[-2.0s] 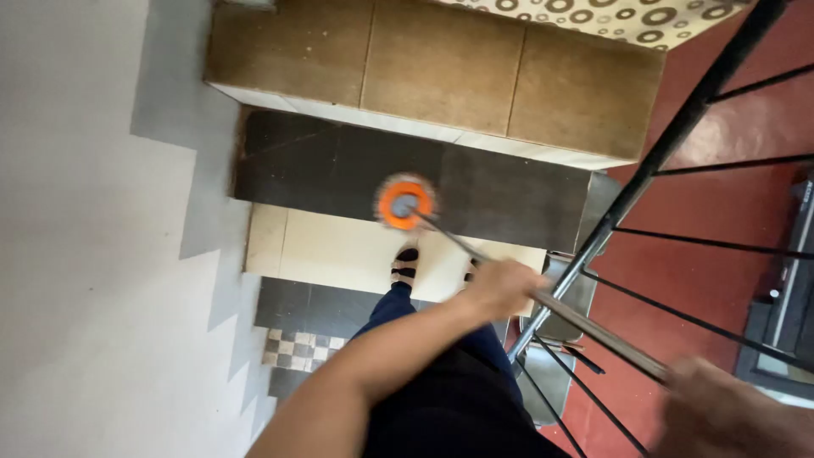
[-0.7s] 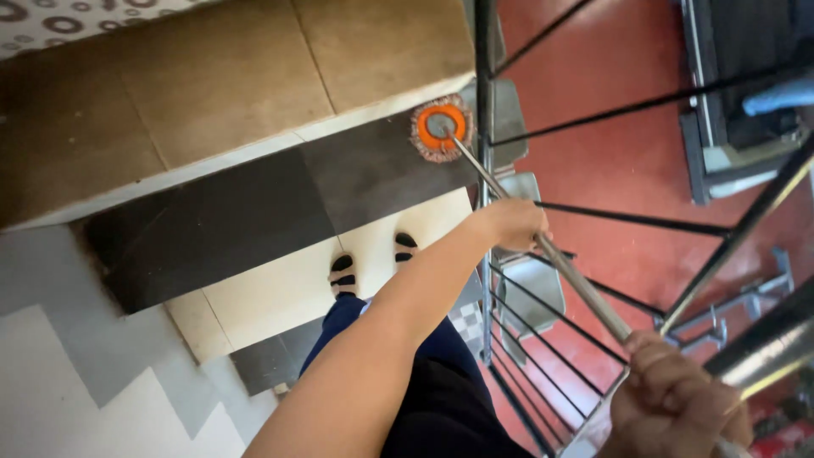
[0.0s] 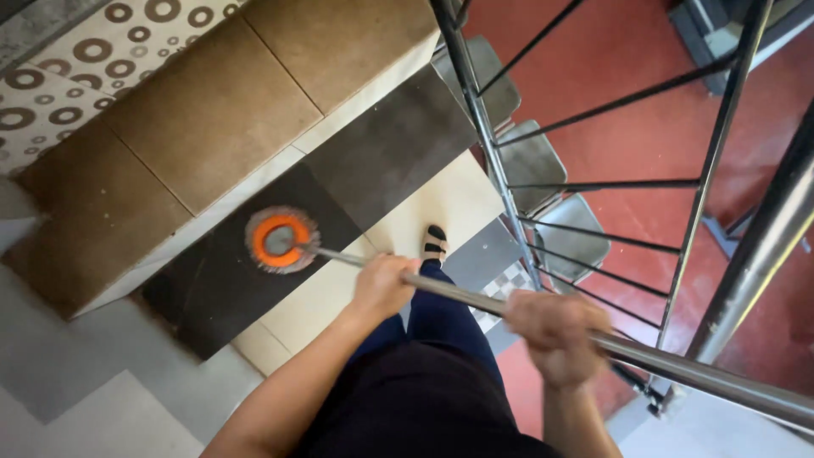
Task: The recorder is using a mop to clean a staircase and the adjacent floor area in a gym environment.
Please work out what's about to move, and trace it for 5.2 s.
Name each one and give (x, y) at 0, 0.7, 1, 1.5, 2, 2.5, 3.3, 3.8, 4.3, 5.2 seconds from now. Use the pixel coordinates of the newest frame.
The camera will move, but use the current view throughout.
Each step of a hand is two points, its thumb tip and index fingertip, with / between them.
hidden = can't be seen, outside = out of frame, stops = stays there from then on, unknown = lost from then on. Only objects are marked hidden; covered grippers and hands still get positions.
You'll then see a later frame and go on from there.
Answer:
spin mop with orange head and metal handle: (280, 239) (466, 129) (365, 200) (169, 291) (343, 164) (182, 290) (182, 326) (179, 334) (170, 329) (210, 377)
left hand: (412, 275)/(409, 283) (548, 244)/(549, 247) (493, 280)/(497, 277) (315, 292)/(305, 312) (503, 209)/(496, 223) (352, 283)/(346, 266) (350, 292)/(348, 280) (336, 292)/(333, 310) (315, 291)/(314, 306) (321, 318)/(319, 323)
right hand: (563, 317)/(560, 348) (668, 376)/(714, 388) (649, 391)/(676, 389) (379, 344)/(394, 358) (736, 297)/(699, 334) (426, 265)/(438, 298) (404, 311)/(438, 329) (407, 323)/(430, 347) (385, 314)/(405, 324) (432, 347)/(435, 340)

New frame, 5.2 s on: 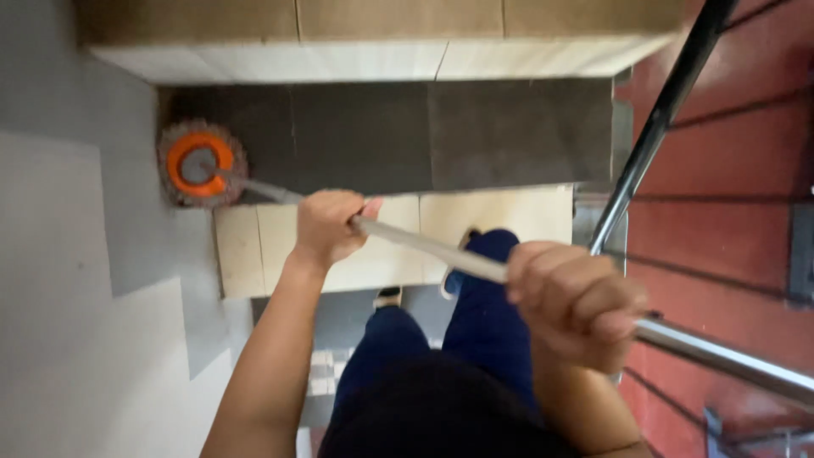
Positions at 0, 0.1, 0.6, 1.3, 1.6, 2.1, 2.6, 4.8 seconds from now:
spin mop with orange head and metal handle: (200, 164) (185, 189) (245, 291) (338, 330) (262, 303) (345, 286) (299, 318) (415, 301)
left hand: (360, 220)/(356, 222) (359, 240)/(353, 243) (436, 381)/(412, 406) (483, 351)/(466, 358) (393, 330)/(389, 341) (462, 331)/(458, 326) (422, 338)/(423, 326) (550, 374)/(554, 380)
right hand: (626, 332)/(583, 330) (606, 383)/(566, 384) outside outside outside (584, 453)/outside (525, 438)/outside outside

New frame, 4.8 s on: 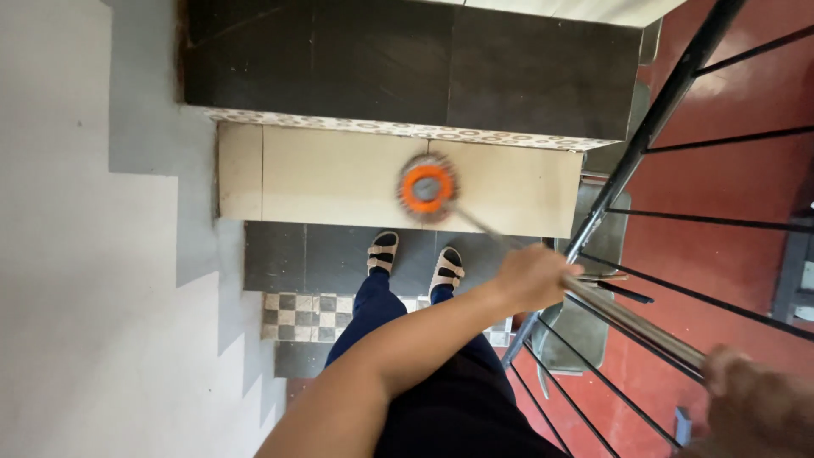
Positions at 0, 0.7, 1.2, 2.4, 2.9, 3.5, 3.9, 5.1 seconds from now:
spin mop with orange head and metal handle: (426, 188) (380, 186) (581, 210) (561, 192) (644, 210) (598, 269) (510, 289) (521, 327)
left hand: (554, 278)/(558, 284) (488, 279)/(497, 282) (630, 356)/(611, 353) (547, 324)/(553, 322) (577, 311)/(583, 318) (563, 386)/(563, 386) (476, 417)/(477, 415) (541, 398)/(544, 400)
right hand: (806, 414)/(770, 428) (686, 397)/(665, 414) outside outside outside outside outside outside

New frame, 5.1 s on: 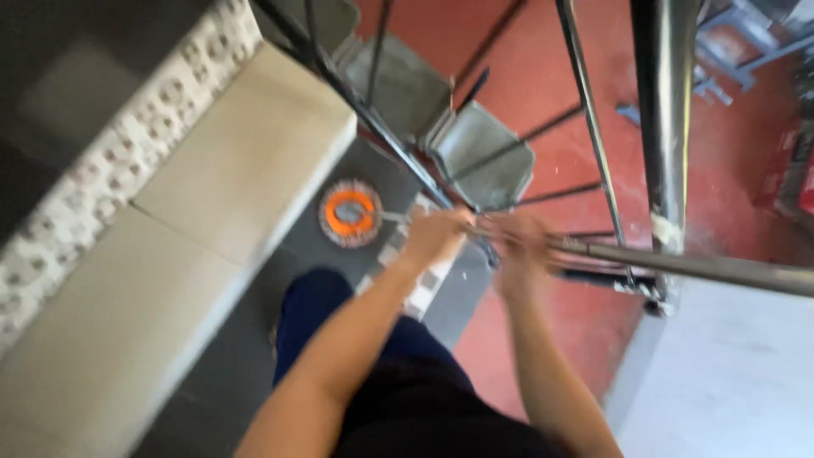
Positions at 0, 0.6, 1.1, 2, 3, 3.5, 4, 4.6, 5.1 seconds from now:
spin mop with orange head and metal handle: (350, 212) (331, 255) outside (238, 363) outside (296, 360) outside (292, 362) (387, 284)
left hand: (462, 237)/(467, 234) (438, 255)/(434, 262) (294, 407)/(294, 422) (392, 311)/(384, 315) (358, 383)/(357, 377) (434, 333)/(431, 333) (297, 450)/outside (410, 359)/(412, 364) (474, 383)/(474, 361)
right hand: (532, 235)/(536, 237) (674, 329)/(652, 316) outside (589, 396)/(574, 388) outside/(490, 424) (601, 384)/(639, 407) outside outside outside

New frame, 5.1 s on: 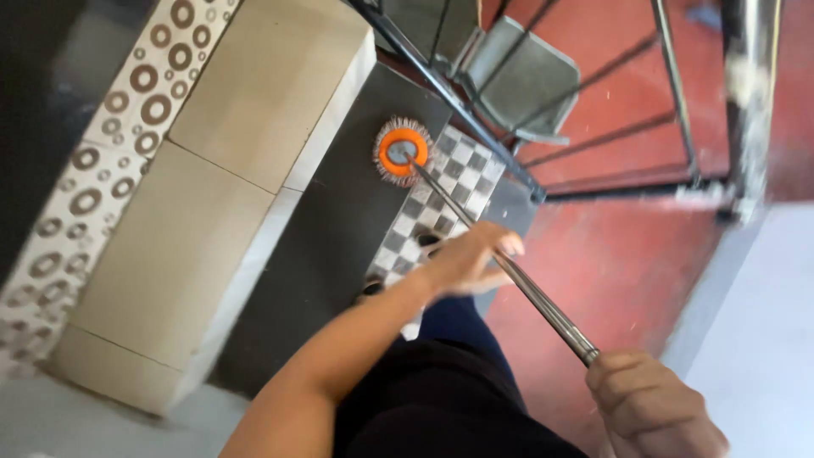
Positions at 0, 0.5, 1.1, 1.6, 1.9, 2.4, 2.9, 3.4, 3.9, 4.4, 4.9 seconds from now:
spin mop with orange head and metal handle: (402, 151) (408, 176) (417, 192) (364, 209) (356, 178) (339, 185) (349, 188) (365, 195) (360, 218) (375, 210) (380, 202)
left hand: (511, 271)/(509, 247) (471, 282)/(456, 288) (489, 331)/(465, 339) (475, 322)/(448, 332) (456, 298)/(430, 307) (449, 296)/(431, 309) (432, 315)/(424, 320) (438, 317)/(425, 325) (458, 331)/(437, 341) (452, 321)/(442, 332) (465, 322)/(449, 328)
right hand: (603, 413)/(635, 442) outside outside outside outside outside outside outside outside outside outside

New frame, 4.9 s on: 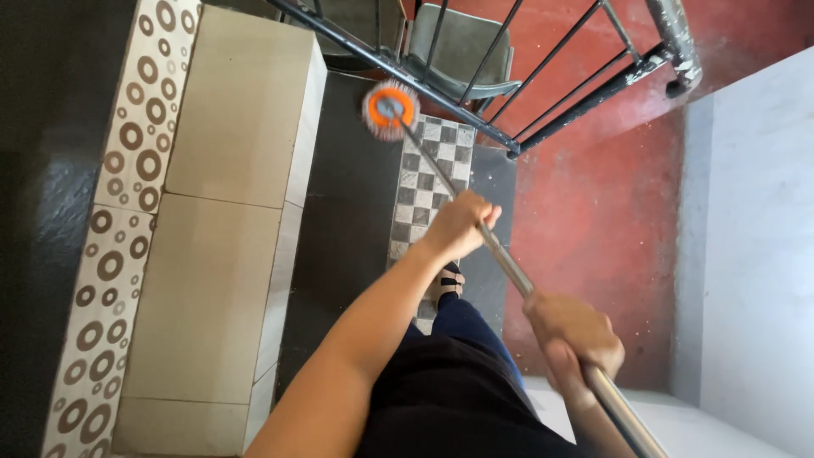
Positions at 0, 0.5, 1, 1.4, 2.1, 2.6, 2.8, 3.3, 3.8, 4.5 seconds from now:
spin mop with orange head and metal handle: (390, 108) (345, 118) (405, 163) (547, 192) (508, 159) (494, 108) (492, 143) (547, 259) (557, 169) (547, 269)
left hand: (494, 222)/(482, 231) (459, 226)/(452, 237) (513, 263)/(504, 281) (593, 295)/(580, 310) (529, 250)/(527, 249) (524, 202)/(528, 200) (530, 217)/(531, 214) (592, 325)/(595, 328) (560, 241)/(562, 244) (595, 293)/(601, 299)
right hand: (547, 358)/(555, 375) (531, 369)/(531, 370) outside outside (644, 335)/(658, 351) (635, 253)/(625, 271) (632, 293)/(634, 300) (701, 424)/(711, 442) (650, 336)/(656, 343) outside/(791, 386)

